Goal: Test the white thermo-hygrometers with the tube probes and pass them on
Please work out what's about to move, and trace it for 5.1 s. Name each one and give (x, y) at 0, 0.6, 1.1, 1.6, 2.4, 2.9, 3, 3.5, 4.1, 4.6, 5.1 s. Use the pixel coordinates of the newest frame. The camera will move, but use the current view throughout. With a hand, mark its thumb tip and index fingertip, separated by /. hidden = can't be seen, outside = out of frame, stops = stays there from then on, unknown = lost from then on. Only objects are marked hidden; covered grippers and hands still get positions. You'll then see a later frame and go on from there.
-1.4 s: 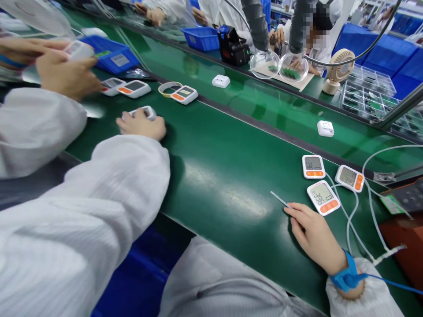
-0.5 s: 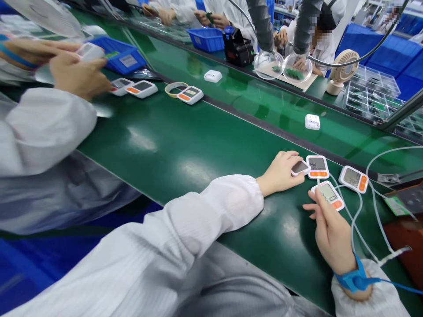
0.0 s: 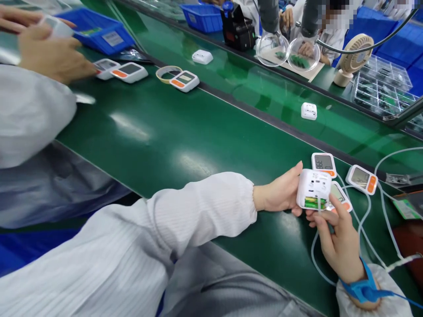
white thermo-hygrometer with orange buttons: (314, 189) (308, 203) (307, 206) (307, 207) (308, 207) (308, 208) (308, 208) (309, 210) (308, 208) (317, 208) (321, 200)
translucent tube probe: (315, 261) (327, 218) (326, 220) (327, 218) (327, 262) (327, 264) (327, 265) (328, 227) (328, 267) (320, 258) (319, 259)
left hand: (305, 159)/(332, 188) (319, 199)/(330, 192) (320, 197)/(328, 192) (321, 199)/(328, 192) (323, 202)/(331, 194) (323, 202)/(330, 194) (323, 203)/(330, 195) (324, 204)/(328, 200) (323, 207)/(329, 197) (326, 211)/(327, 183) (323, 215)/(328, 181)
right hand: (319, 217)/(321, 197) (324, 214)/(321, 211) (322, 216)/(320, 218) (322, 214)/(321, 216) (319, 214)/(318, 219) (319, 214)/(317, 219) (319, 215)/(317, 220) (316, 216)/(318, 223) (318, 215)/(317, 220) (318, 217)/(339, 189) (322, 211)/(339, 186)

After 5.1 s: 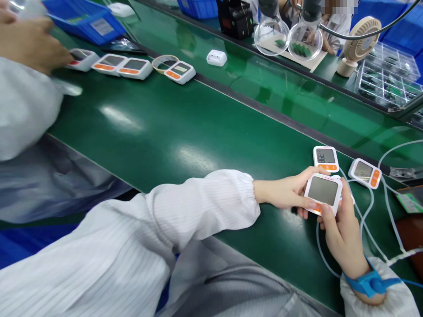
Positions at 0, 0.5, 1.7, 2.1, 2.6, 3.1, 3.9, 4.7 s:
left hand: (325, 210)/(330, 175) (323, 210)/(329, 177) (324, 211)/(331, 176) (324, 210)/(330, 176) (323, 211)/(330, 177) (323, 212)/(331, 177) (323, 212)/(331, 178) (320, 197)/(327, 183)

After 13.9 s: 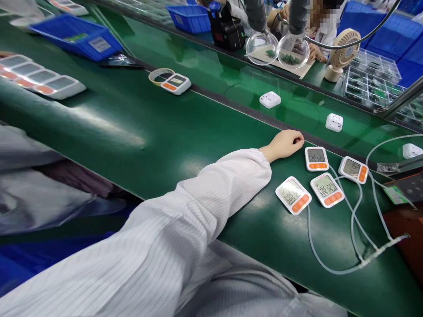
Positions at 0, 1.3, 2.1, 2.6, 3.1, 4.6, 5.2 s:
white thermo-hygrometer with orange buttons: (293, 195) (293, 195) (293, 195) (293, 195) (293, 195) (313, 184) (305, 155)
translucent tube probe: (317, 258) (317, 258) (317, 258) (317, 258) (317, 258) (306, 243) (280, 255)
left hand: (302, 142)/(302, 145) (302, 142)/(303, 145) (302, 142)/(302, 145) (301, 145)/(301, 149) (302, 158)/(303, 162) (323, 171)/(326, 175) (307, 149)/(306, 151)

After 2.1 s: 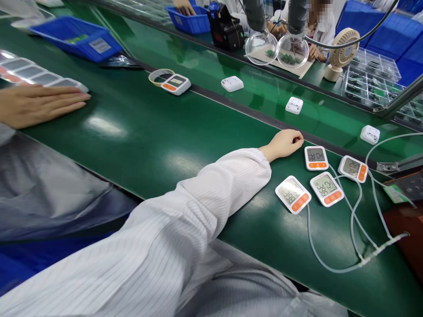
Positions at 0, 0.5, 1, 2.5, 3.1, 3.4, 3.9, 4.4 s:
white thermo-hygrometer with orange buttons: (293, 195) (293, 195) (293, 195) (312, 183) (305, 154) (297, 140) (297, 143) (277, 133)
white thermo-hygrometer with orange buttons: (327, 188) (327, 188) (327, 188) (327, 188) (327, 188) (326, 188) (317, 206) (319, 180)
translucent tube probe: (317, 257) (317, 257) (317, 257) (305, 241) (278, 253) stops
left hand: (302, 141)/(302, 144) (301, 145)/(301, 149) (302, 157)/(302, 162) (322, 170)/(325, 174) (306, 149)/(306, 150) (301, 151)/(297, 135) (295, 148)/(296, 141) (321, 194)/(324, 179)

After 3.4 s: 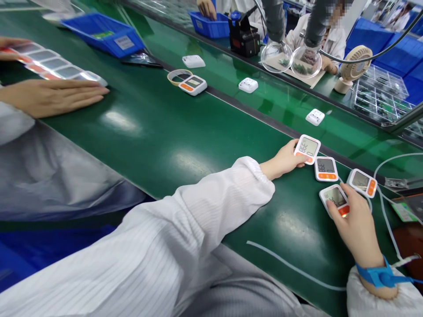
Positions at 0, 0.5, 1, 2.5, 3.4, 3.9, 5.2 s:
white thermo-hygrometer with orange buttons: (307, 149) (308, 152) (288, 141) stops
white thermo-hygrometer with orange buttons: (334, 200) (324, 218) (329, 191) (307, 153) stops
white thermo-hygrometer with orange buttons: (326, 169) (326, 169) (326, 169) (325, 169) (325, 172) (324, 172) (325, 158)
left hand: (311, 161)/(307, 144) (305, 156)/(305, 149) (332, 206)/(334, 191) (304, 151)/(306, 144) (326, 183)/(325, 171) (323, 182)/(323, 171) (324, 189)/(325, 188)
right hand: (330, 199)/(337, 185) (327, 200)/(327, 207) (351, 196)/(340, 190) (325, 171)/(341, 167) (338, 175)/(325, 170) (321, 183)/(324, 190) (344, 180)/(366, 171)

